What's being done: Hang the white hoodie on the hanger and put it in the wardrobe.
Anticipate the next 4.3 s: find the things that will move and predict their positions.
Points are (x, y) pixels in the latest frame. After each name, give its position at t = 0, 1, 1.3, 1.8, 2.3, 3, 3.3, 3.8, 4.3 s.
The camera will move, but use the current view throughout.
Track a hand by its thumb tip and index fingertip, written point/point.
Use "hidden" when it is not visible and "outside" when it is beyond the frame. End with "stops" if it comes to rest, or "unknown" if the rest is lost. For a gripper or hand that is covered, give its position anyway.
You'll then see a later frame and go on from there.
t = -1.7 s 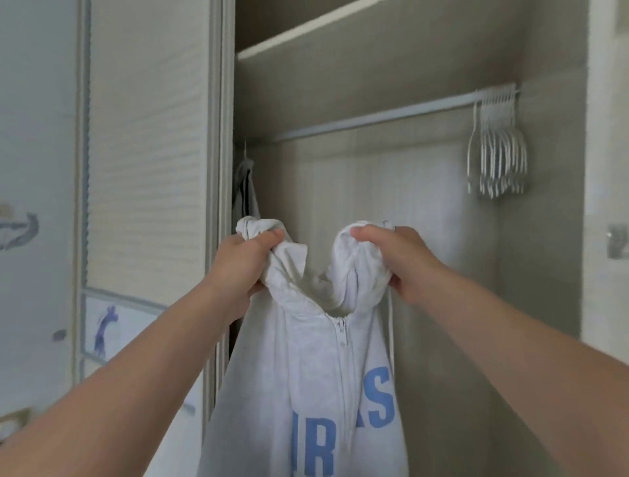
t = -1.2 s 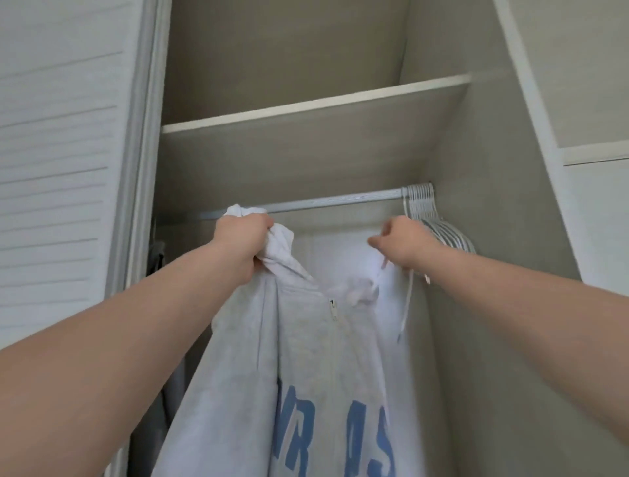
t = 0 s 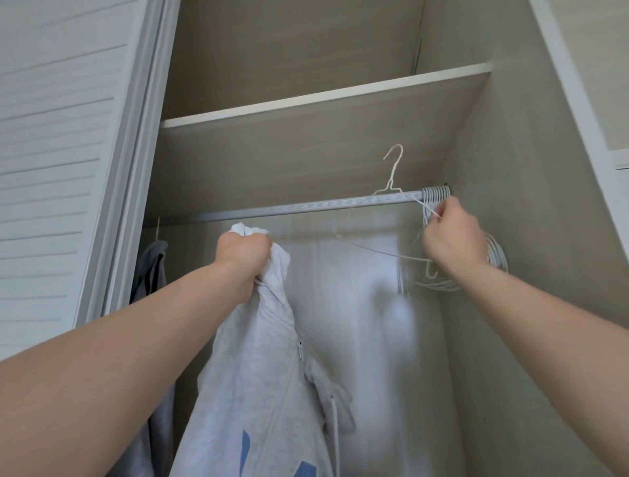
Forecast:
white hoodie with blue letters: (265, 384) outside hidden hidden hidden hidden hidden hidden hidden
white wire hanger: (388, 216) (382, 307) (314, 326) hidden hidden hidden hidden hidden hidden
left hand: (262, 240)/(255, 236) (36, 8)/outside unknown
right hand: (439, 220)/(436, 217) (428, 202)/(420, 215) (460, 118)/(480, 141) unknown

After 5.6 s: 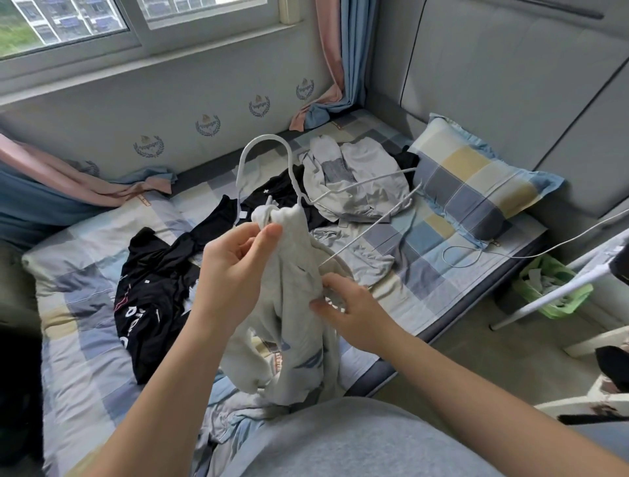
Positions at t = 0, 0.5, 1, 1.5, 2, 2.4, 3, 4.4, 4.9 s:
white hoodie with blue letters: (285, 320) (288, 325) (292, 344) (311, 337) (353, 343) (342, 328) (338, 322) (333, 324) (318, 335)
white wire hanger: (310, 221) (310, 247) (287, 266) (334, 249) (347, 246) (351, 249) (339, 230) (334, 243) (323, 255)
left hand: (276, 224)/(260, 261) (273, 245)/(241, 281) (256, 278)/(238, 297) (287, 254)/(295, 270) (324, 277)/(304, 278) (253, 210)/(258, 211) (283, 216)/(275, 205) (249, 231)/(253, 215) (275, 227)/(278, 219)
right hand: (312, 302)/(307, 292) (341, 345)/(357, 333) (399, 284)/(389, 285) (340, 267)/(337, 259) (319, 255)/(337, 254) (337, 254)/(347, 277) (327, 230)/(344, 255) (323, 243)/(330, 261) (310, 250)/(327, 268)

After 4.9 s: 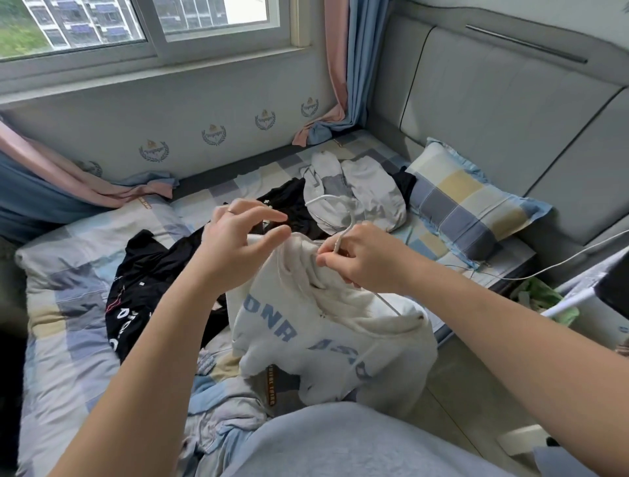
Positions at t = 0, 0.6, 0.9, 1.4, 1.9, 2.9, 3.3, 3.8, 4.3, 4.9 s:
white hoodie with blue letters: (324, 334) (315, 323) (324, 324) (330, 331) (339, 333) (378, 332) (484, 387) outside outside hidden
white wire hanger: (332, 258) (304, 240) (310, 244) (340, 245) (348, 247) (423, 256) (593, 339) outside hidden hidden
left hand: (288, 229)/(290, 222) (274, 243)/(269, 234) (280, 246)/(279, 238) (308, 256)/(282, 228) (275, 235)/(289, 220) (342, 211)/(344, 205) (505, 290)/(478, 278) outside unknown
right hand: (320, 252)/(335, 271) (400, 286)/(410, 253) (396, 273)/(392, 261) (356, 267)/(358, 276) (326, 270)/(326, 265) (400, 251)/(406, 269) (567, 298)/(560, 338) outside unknown

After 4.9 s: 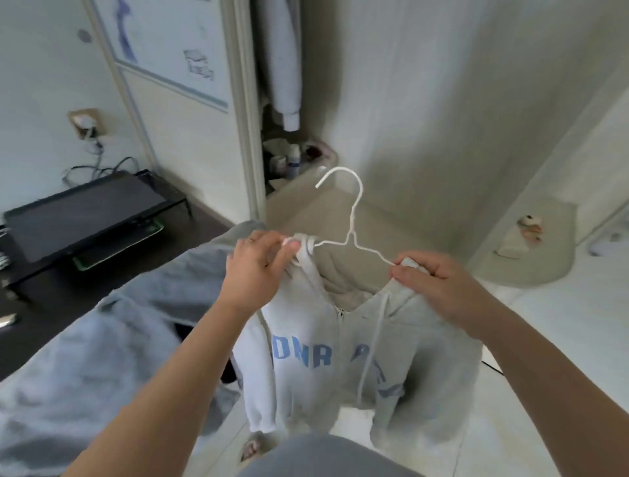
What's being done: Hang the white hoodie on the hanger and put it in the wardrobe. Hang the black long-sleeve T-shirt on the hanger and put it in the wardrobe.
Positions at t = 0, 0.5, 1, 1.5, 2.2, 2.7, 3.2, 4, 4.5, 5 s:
white hoodie with blue letters: (344, 349) (350, 256) (305, 122) outside outside outside outside outside outside outside
white wire hanger: (352, 248) (360, 120) outside outside outside outside outside outside outside outside
left hand: (298, 242)/(292, 250) (311, 183)/(328, 182) (319, 5)/(325, 25) outside outside outside outside outside outside (155, 16)/(137, 6)
right hand: (390, 269)/(397, 289) (394, 164)/(381, 165) outside outside outside outside outside outside outside outside

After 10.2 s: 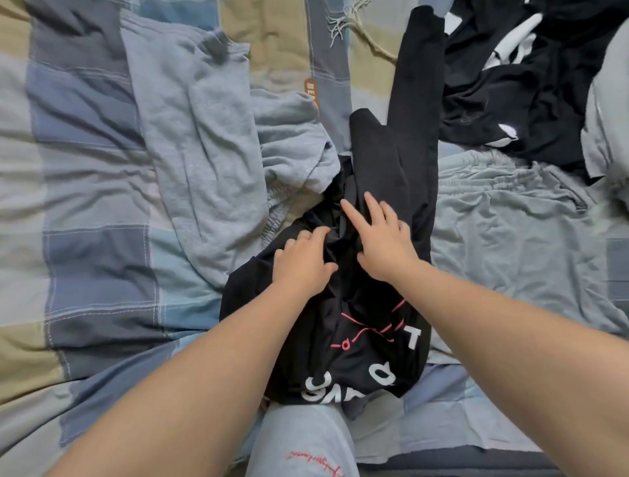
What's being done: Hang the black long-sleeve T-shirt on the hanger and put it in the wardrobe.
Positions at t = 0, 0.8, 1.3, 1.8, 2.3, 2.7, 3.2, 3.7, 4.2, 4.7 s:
black long-sleeve T-shirt: (349, 305) (398, 291) outside hidden hidden hidden hidden hidden hidden hidden
left hand: (335, 262)/(326, 227) (421, 391)/(401, 386) outside unknown
right hand: (364, 250)/(347, 199) (508, 385)/(503, 361) unknown

